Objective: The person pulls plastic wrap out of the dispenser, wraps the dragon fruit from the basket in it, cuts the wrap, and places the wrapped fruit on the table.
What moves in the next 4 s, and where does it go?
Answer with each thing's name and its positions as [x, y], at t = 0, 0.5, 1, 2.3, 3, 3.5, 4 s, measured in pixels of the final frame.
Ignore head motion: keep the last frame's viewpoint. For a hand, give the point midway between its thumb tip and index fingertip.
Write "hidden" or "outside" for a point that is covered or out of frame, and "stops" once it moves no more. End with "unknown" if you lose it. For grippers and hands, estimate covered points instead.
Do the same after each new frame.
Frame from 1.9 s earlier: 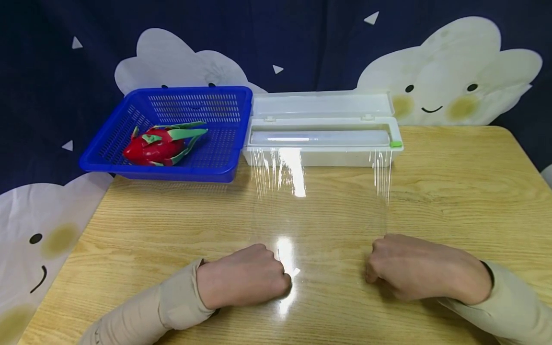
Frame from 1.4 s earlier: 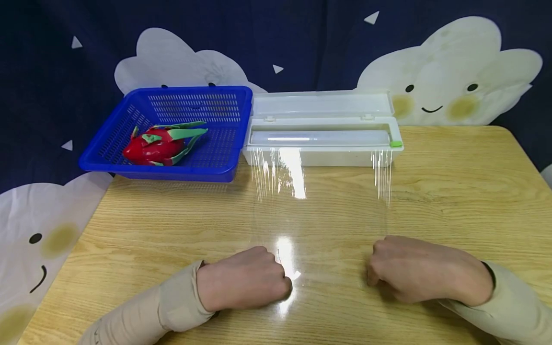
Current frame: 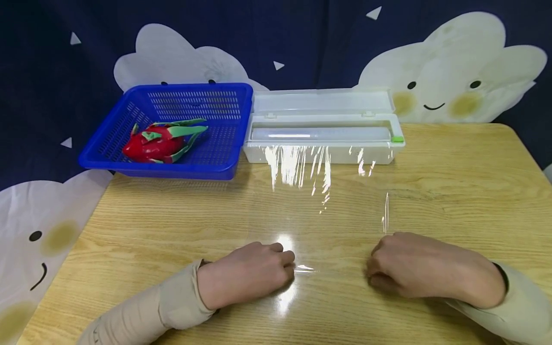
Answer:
left hand: [283, 274] [278, 274] [279, 270] [287, 267] [288, 254] stops
right hand: [380, 286] [377, 285] [376, 278] [364, 251] [358, 245] stops

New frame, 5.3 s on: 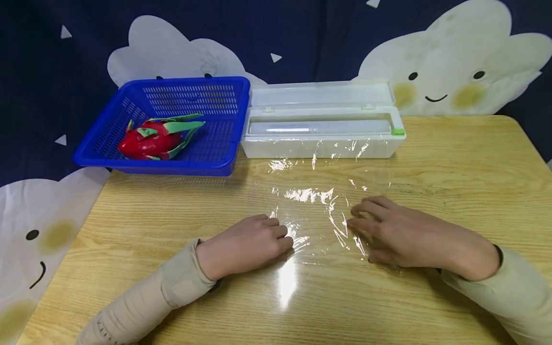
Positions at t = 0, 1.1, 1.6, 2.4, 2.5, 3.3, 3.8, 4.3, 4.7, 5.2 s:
left hand: [289, 250] [277, 228] [269, 196] [241, 163] [237, 161] [208, 139] [193, 134] [180, 124] [173, 122] [169, 126]

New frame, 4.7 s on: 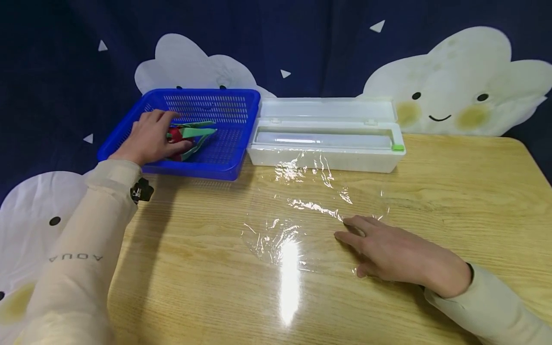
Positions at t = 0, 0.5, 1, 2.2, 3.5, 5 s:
left hand: [188, 127] [184, 131] [184, 134] [186, 138] [186, 127] [192, 126]

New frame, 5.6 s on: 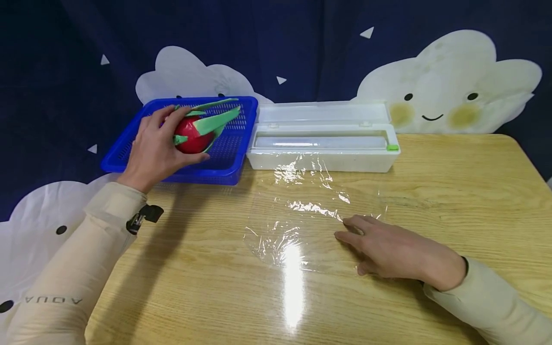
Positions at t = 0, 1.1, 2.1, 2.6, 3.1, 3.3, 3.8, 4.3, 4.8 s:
red dragon fruit with green leaves: [192, 133] [217, 137] [236, 152] [248, 160] [261, 169] [264, 171] [276, 180] [285, 186] [293, 193]
left hand: [202, 131] [227, 137] [249, 153] [260, 162] [271, 170] [276, 174] [289, 182] [297, 187] [304, 194]

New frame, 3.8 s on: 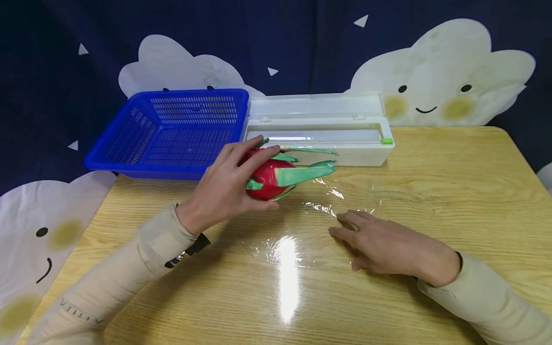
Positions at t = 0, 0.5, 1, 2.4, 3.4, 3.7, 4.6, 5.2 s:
red dragon fruit with green leaves: [268, 177] [278, 183] [287, 190] [304, 200] [309, 206] [309, 206] [315, 205] [318, 205]
left hand: [281, 179] [291, 184] [298, 191] [314, 204] [319, 211] [319, 210] [324, 209] [326, 210]

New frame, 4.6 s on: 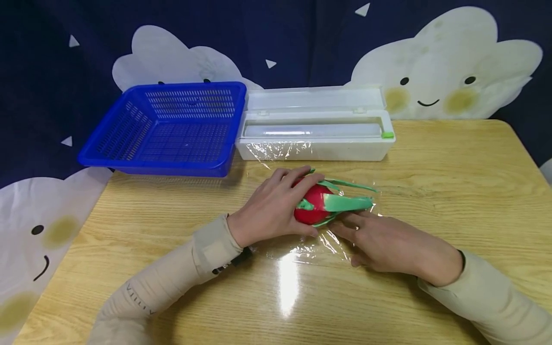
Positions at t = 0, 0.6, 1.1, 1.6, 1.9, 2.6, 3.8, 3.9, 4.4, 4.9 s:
left hand: [324, 207] [325, 207] [327, 206] [327, 203] [325, 201] [294, 178] [274, 209] [275, 215] [271, 236] [258, 251]
right hand: [339, 243] [345, 250] [348, 252] [349, 249] [349, 249] [343, 249] [344, 259] [345, 260] [346, 264] [352, 271]

